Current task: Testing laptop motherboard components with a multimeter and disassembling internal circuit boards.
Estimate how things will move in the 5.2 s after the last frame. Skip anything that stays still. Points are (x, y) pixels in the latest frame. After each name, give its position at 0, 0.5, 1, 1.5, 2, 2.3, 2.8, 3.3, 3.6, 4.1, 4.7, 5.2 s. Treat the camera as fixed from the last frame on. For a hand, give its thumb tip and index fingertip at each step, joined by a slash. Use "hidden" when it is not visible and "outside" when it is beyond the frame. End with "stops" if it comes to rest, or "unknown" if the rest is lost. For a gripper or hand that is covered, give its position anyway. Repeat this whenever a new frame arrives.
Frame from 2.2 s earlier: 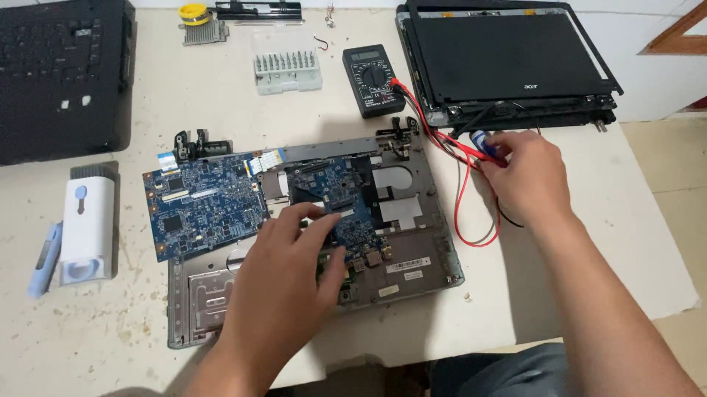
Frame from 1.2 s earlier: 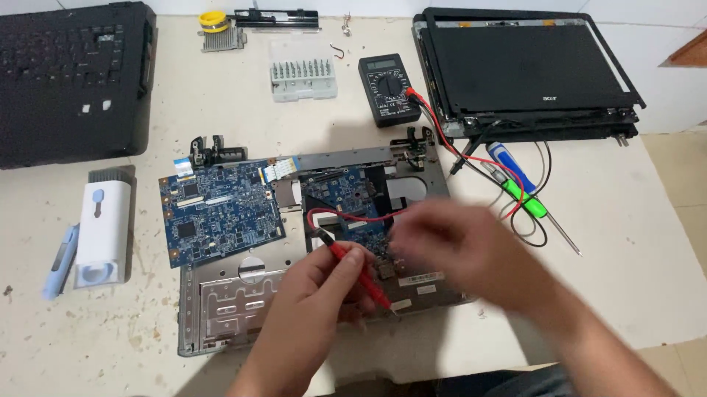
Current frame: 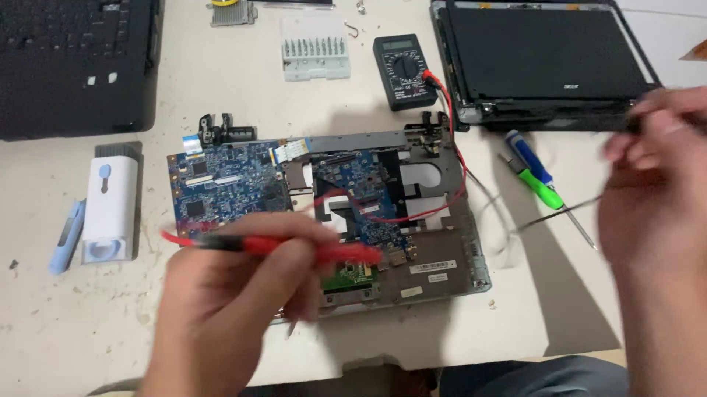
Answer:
red multimeter probe: (296, 248) (337, 251) (359, 292) (360, 283) (359, 277) (358, 277) (360, 286) (354, 282) (352, 280) (352, 282) (353, 283) (347, 278)
black multimeter probe: (661, 124) (438, 226) (419, 274) (419, 289) (419, 288) (425, 286) (423, 282) (425, 275) (419, 277) (422, 276) stops
left hand: (299, 243)/(330, 241) (356, 256)/(364, 258) (381, 308)/(384, 267) (377, 306)/(383, 267) (367, 283)/(380, 280) (367, 285)/(377, 280) (360, 305)/(367, 295) (365, 290)/(374, 283) (362, 288)/(371, 290) (361, 290)/(374, 289) (361, 290)/(375, 288) (350, 292)/(363, 304)
right hand: (652, 123)/(653, 119) (421, 218)/(404, 215) (413, 283)/(386, 254) (404, 295)/(379, 259) (408, 290)/(381, 261) (412, 289)/(391, 258) (410, 289)/(385, 253) (417, 285)/(391, 258) (409, 287)/(383, 259) (417, 281)/(390, 257) stops

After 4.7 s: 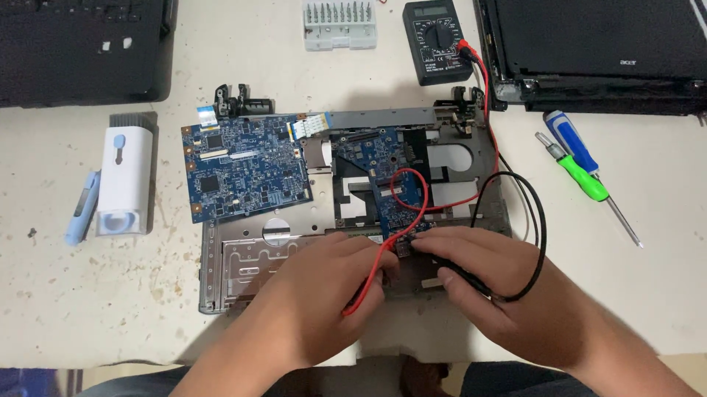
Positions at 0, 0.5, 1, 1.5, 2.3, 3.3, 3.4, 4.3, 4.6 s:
black multimeter probe: (460, 272) (461, 273) (461, 271) (472, 271) (457, 240) (449, 243) stops
left hand: (381, 279)/(395, 278) (369, 281)/(382, 293) (373, 279)/(382, 292) (374, 283)/(387, 293) (375, 284)/(384, 294) (374, 283)/(381, 295) (374, 284)/(382, 295) (374, 282)/(379, 294) (377, 282)/(377, 296)
right hand: (443, 274)/(414, 244) (443, 274)/(414, 246) (444, 274)/(414, 246) (456, 266)/(425, 252) (444, 251)/(426, 235) (438, 254)/(417, 235) stops

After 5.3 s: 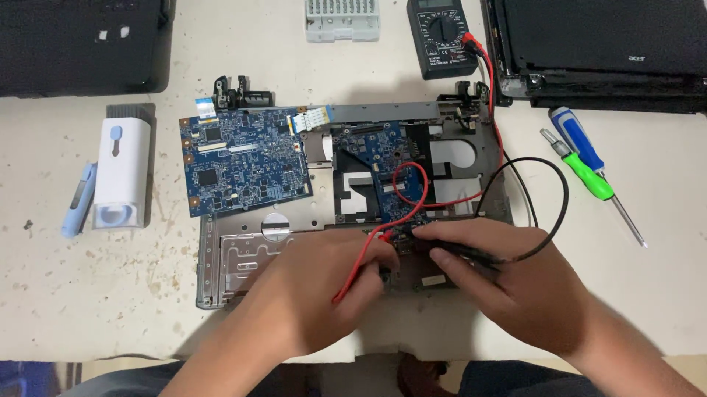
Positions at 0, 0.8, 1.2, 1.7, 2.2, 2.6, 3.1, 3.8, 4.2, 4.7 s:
red multimeter probe: (367, 260) (369, 260) (373, 260) (373, 259) (379, 258) (382, 260) (386, 260) (388, 260) (388, 257) (369, 245)
black multimeter probe: (457, 249) (457, 242) (457, 242) (464, 235) (461, 235) (466, 234) (467, 233) (474, 225) stops
left hand: (372, 275)/(391, 278) (373, 271)/(391, 269) (379, 270)/(395, 272) (378, 270)/(395, 268) (385, 271)/(404, 271) (388, 272)/(409, 267) (393, 274)/(415, 265) (394, 273)/(411, 263) (393, 272)/(414, 269) (382, 259)/(403, 256)
right hand: (438, 258)/(418, 233) (444, 252)/(423, 230) (443, 251)/(421, 230) (450, 242)/(426, 226) (449, 243)/(423, 225) (450, 241)/(426, 225) (452, 241)/(428, 222) (459, 233)/(434, 219) stops

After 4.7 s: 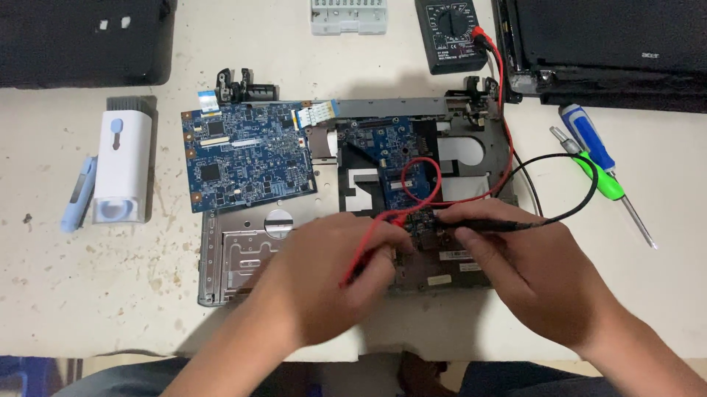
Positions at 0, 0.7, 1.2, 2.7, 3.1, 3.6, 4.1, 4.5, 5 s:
red multimeter probe: (376, 244) (359, 242) (363, 241) (377, 240) (382, 239) (385, 239) (398, 243) (391, 238) (388, 238)
black multimeter probe: (478, 225) (456, 224) (455, 221) (468, 212) (468, 210) (481, 206) (482, 208) (482, 209) (477, 213)
left hand: (388, 259)/(410, 255) (368, 246)/(392, 264) (374, 247)/(393, 260) (384, 249)/(404, 262) (392, 249)/(405, 259) (396, 249)/(401, 266) (408, 255)/(428, 258) (400, 248)/(426, 254) (398, 250)/(422, 255)
right hand: (467, 233)/(441, 219) (436, 233)/(416, 211) (435, 228)/(416, 209) (450, 221)/(431, 207) (449, 219)/(430, 206) (462, 216)/(442, 205) (463, 218)/(445, 204) (462, 216)/(444, 202) (458, 221)/(438, 207)

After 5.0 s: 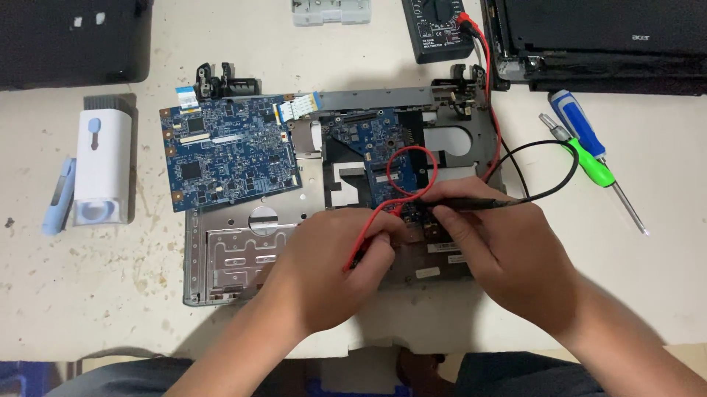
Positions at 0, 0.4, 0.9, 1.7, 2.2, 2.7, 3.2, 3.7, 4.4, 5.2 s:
red multimeter probe: (374, 232) (371, 234) (360, 235) (353, 233) (353, 229) stops
black multimeter probe: (464, 203) (459, 208) (454, 214) (450, 219) (451, 232) (452, 227) (450, 229) (456, 241) (461, 236) (467, 226)
left hand: (383, 243)/(409, 248) (381, 245)/(392, 259) (371, 242)/(388, 253) (363, 238)/(379, 256) (361, 235)/(379, 247) (364, 235)/(381, 249) (364, 235)/(377, 257) (367, 236)/(383, 250) (367, 236)/(362, 268) (368, 238)/(373, 256)
right hand: (444, 212)/(425, 198) (442, 215)/(421, 204) (434, 219)/(415, 200) (431, 222)/(411, 207) (423, 233)/(412, 220) (429, 225)/(409, 200) (424, 226)/(404, 204) (430, 233)/(408, 222) (438, 231)/(415, 218) (442, 218)/(421, 208)

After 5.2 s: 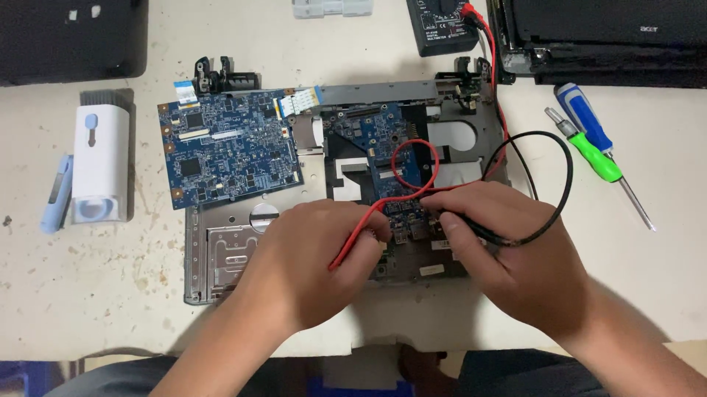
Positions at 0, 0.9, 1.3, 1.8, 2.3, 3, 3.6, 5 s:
red multimeter probe: (360, 230) (376, 229) (379, 229) (380, 231) stops
black multimeter probe: (473, 226) (491, 209) (475, 229) (476, 227) (493, 222) stops
left hand: (370, 238)/(376, 256) (383, 240)/(397, 249) (388, 236)/(408, 235) (387, 238)/(409, 239) (387, 239)/(408, 234) (395, 233)/(405, 214) (395, 232)/(409, 223) (396, 237)/(405, 231)
right hand: (446, 218)/(425, 208) (467, 201)/(445, 184) (449, 223)/(428, 207) (451, 223)/(431, 204) (471, 209)/(443, 207) (465, 211)/(441, 206) (467, 211)/(442, 211) (468, 212)/(445, 215)

